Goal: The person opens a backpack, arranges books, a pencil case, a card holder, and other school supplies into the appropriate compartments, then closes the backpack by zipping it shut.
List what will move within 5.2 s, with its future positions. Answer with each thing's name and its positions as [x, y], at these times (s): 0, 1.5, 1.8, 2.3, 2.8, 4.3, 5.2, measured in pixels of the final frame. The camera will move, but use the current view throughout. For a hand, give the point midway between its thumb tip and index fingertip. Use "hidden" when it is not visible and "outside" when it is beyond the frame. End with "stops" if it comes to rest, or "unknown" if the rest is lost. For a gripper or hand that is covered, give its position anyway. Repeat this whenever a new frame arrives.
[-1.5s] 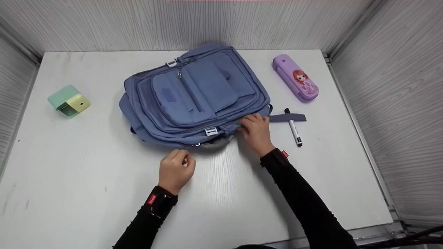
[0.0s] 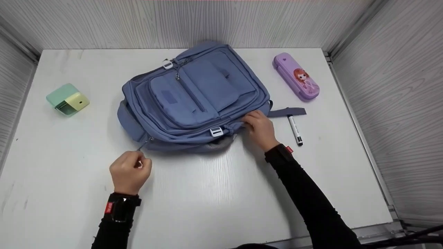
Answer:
blue backpack: [196, 97] [200, 103] [202, 107] [206, 111] [206, 113] [217, 99] [218, 100]
left hand: [139, 155] [127, 135] [117, 133] [112, 134] [123, 154] [192, 164] [166, 132]
right hand: [240, 118] [205, 148] [215, 152] [230, 154] [241, 145] [221, 140] [222, 144]

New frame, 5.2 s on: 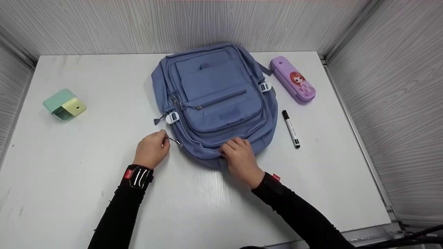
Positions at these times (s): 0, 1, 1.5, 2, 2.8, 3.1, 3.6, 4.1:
blue backpack: [215, 104] [215, 106] [215, 106] [215, 105] [208, 108] [204, 109] [200, 107] [198, 106]
left hand: [163, 136] [152, 110] [158, 93] [169, 93] [162, 110] [160, 122] [164, 136] [176, 141]
right hand: [219, 147] [223, 151] [222, 151] [222, 151] [238, 149] [246, 143] [255, 126] [259, 111]

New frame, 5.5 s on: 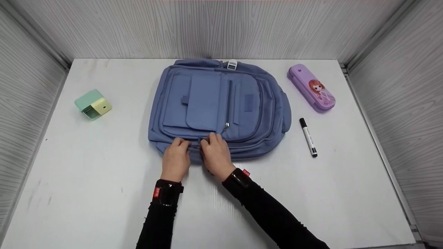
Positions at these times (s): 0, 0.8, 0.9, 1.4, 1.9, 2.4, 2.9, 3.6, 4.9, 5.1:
blue backpack: [218, 109] [219, 110] [219, 111] [219, 110] [219, 111] [219, 110] [220, 111] [219, 113] [213, 119] [213, 119]
left hand: [187, 144] [188, 143] [188, 143] [188, 142] [188, 142] [191, 142] [253, 143] [250, 146] [209, 163] [199, 159]
right hand: [201, 144] [214, 146] [217, 146] [241, 144] [260, 140] [265, 137] [264, 134] [273, 135] [286, 126] [286, 126]

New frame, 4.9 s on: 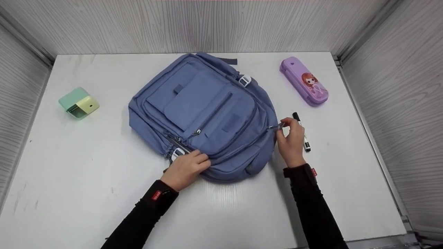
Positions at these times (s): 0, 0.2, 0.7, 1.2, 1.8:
left hand: [200, 161] [190, 158] [175, 145] [229, 146] unknown

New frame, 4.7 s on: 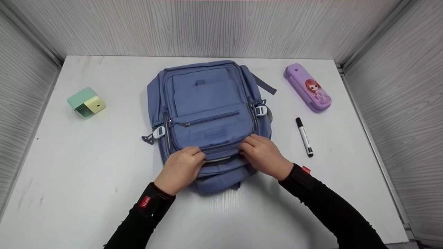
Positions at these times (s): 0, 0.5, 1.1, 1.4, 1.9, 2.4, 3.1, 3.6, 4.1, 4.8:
green and yellow pencil sharpener: [87, 102] [87, 102] [87, 102] [87, 102] [91, 98] [93, 103] [176, 160] [201, 131] hidden hidden
left hand: [200, 154] [100, 111] [76, 103] [80, 98] [80, 101] [86, 105] [169, 157] [199, 131] [203, 132] unknown
right hand: [237, 146] [240, 122] [241, 121] [241, 123] [240, 124] [241, 122] [241, 109] [242, 109] [243, 114] unknown

